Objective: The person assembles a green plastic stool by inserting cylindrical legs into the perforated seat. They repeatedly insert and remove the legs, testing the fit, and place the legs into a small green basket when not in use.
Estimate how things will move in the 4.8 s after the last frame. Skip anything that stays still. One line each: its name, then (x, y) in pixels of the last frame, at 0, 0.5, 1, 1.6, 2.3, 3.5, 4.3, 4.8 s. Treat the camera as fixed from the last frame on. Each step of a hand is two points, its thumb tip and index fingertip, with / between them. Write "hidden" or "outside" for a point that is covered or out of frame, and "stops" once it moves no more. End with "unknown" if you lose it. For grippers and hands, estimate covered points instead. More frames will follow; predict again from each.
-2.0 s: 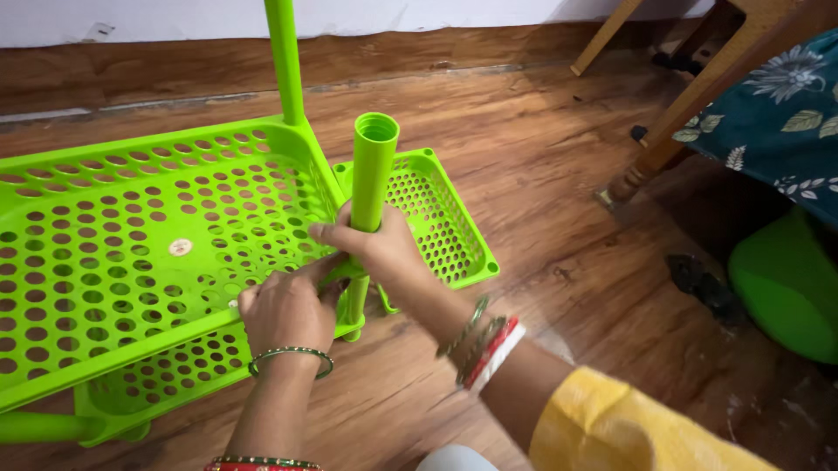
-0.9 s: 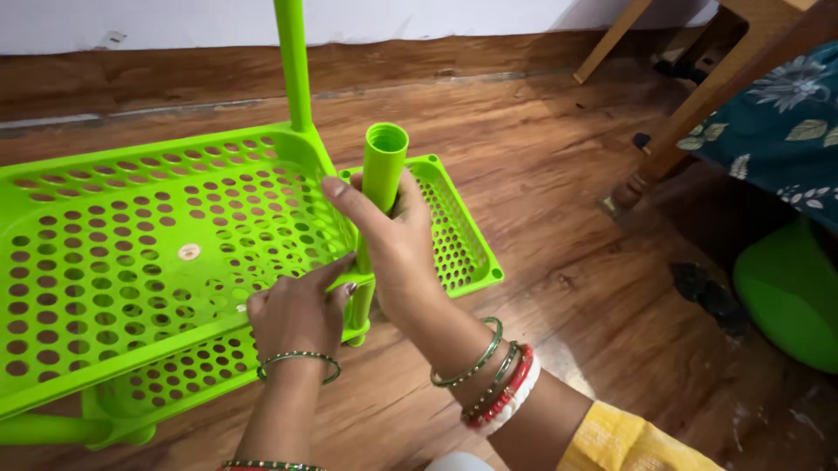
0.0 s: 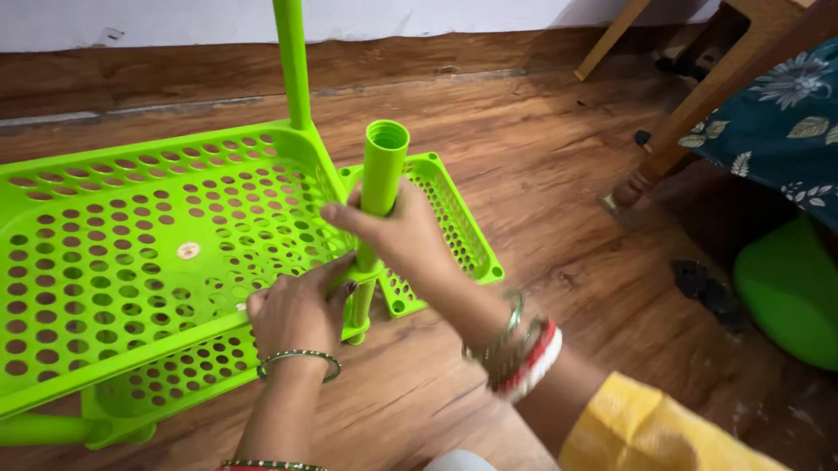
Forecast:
right hand: (327, 213)/(351, 213) (350, 259)/(378, 234) (343, 263)/(357, 223) (341, 256)/(361, 254) (328, 204)/(353, 230) (327, 233)/(352, 245) (331, 245)/(361, 246) (331, 225)/(350, 232)

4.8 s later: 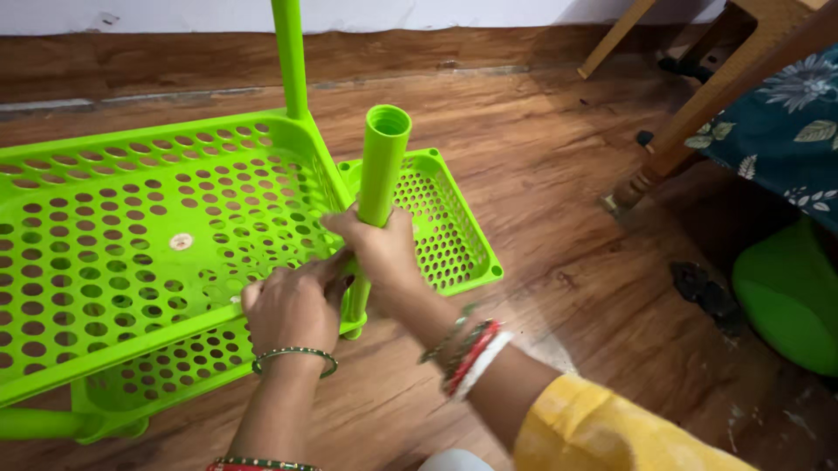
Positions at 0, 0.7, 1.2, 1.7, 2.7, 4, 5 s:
right hand: (328, 219)/(347, 227) (332, 183)/(351, 201) (341, 228)/(367, 231) (333, 199)/(354, 217) (339, 202)/(357, 218) (335, 217)/(358, 228) (328, 200)/(354, 223)

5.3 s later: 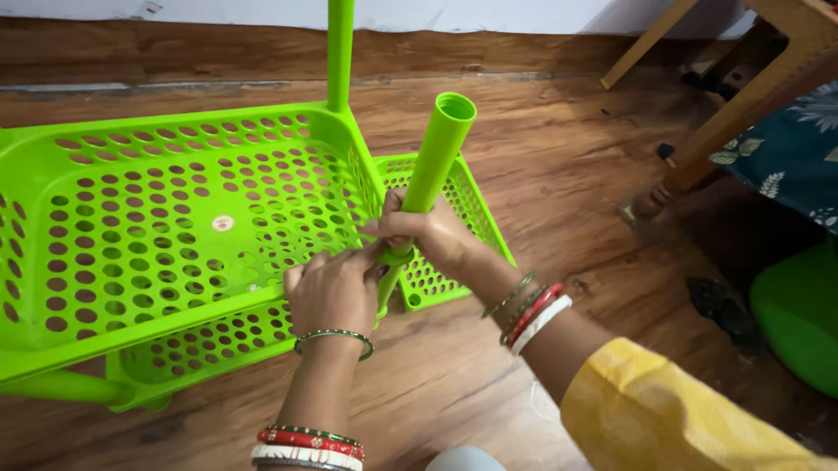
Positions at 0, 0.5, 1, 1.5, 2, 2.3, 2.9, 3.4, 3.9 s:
right hand: (371, 230)/(397, 234) (371, 195)/(392, 211) (369, 203)/(390, 220) (365, 215)/(398, 229) (363, 202)/(395, 208) (368, 200)/(395, 220) (383, 235)/(419, 223) (391, 244)/(402, 204) (398, 255)/(401, 225)

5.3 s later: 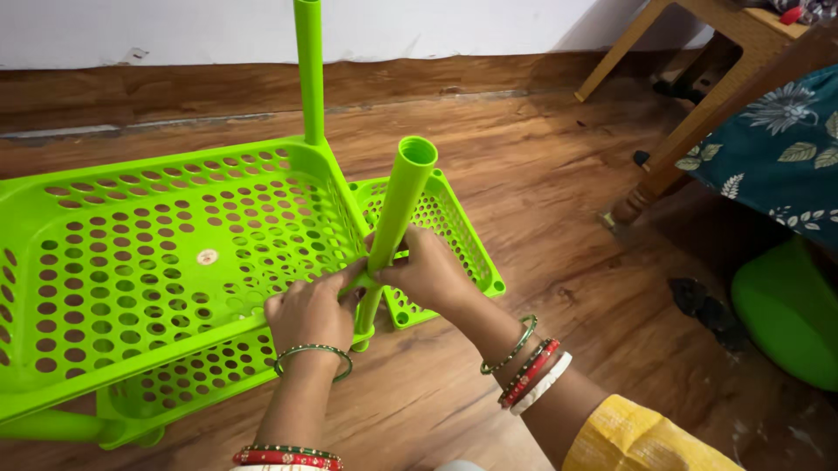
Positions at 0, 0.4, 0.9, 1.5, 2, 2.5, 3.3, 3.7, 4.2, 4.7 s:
green plastic tube leg: (398, 211) (401, 202) (378, 183) (366, 178) (388, 218) (431, 223) (427, 251) (423, 255) (414, 272) (435, 258)
left hand: (357, 292)/(364, 264) (355, 289)/(362, 262) (367, 289)/(360, 261) (369, 281)/(356, 270) (354, 269)/(355, 248) (413, 233)/(407, 218) (409, 244)/(399, 239) (389, 252)/(400, 251) (388, 256)/(384, 265) (439, 246)/(415, 246)
right hand: (372, 275)/(373, 239) (369, 266)/(386, 238) (369, 264)/(369, 221) (366, 240)/(358, 228) (415, 244)/(394, 248) (459, 237)/(441, 237) (446, 258)/(437, 261) (430, 282)/(436, 268) (436, 306)/(442, 283) (437, 263)/(429, 259)

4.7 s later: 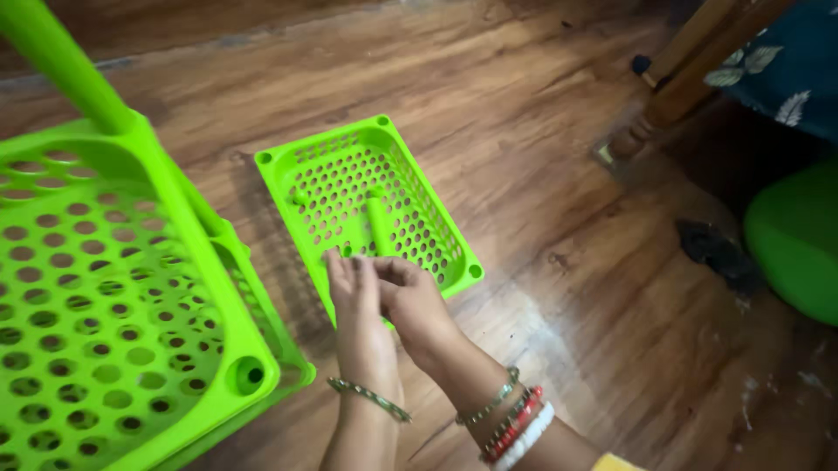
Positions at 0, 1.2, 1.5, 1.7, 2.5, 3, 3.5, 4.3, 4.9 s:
green perforated tiered plastic rack: (98, 301) (9, 320) (27, 308) (35, 302) (40, 301) (60, 273) (35, 285) (36, 285) (20, 291)
left hand: (356, 263)/(333, 253) outside outside outside outside outside outside outside outside
right hand: (365, 278)/(356, 268) (64, 465)/(94, 387) (113, 426)/(118, 369) (81, 453)/(26, 432) outside outside outside outside outside

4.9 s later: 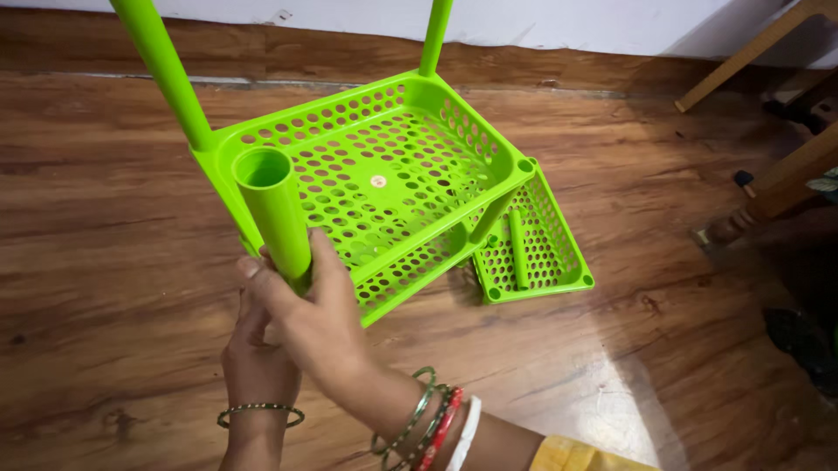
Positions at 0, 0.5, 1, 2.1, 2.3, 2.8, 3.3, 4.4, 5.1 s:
left hand: (307, 312)/(278, 265) (318, 312)/(287, 276) (311, 315)/(276, 269) (321, 313)/(291, 287) (319, 318)/(273, 268) (318, 315)/(281, 278) (305, 313)/(274, 265) (318, 312)/(294, 279) (317, 316)/(288, 273)
right hand: (247, 265)/(271, 256) (240, 292)/(271, 286) (242, 247)/(255, 260) (270, 305)/(272, 296) (256, 288)/(265, 283) (248, 288)/(268, 286) (243, 252)/(254, 251) (261, 298)/(268, 292) (292, 310)/(298, 272)

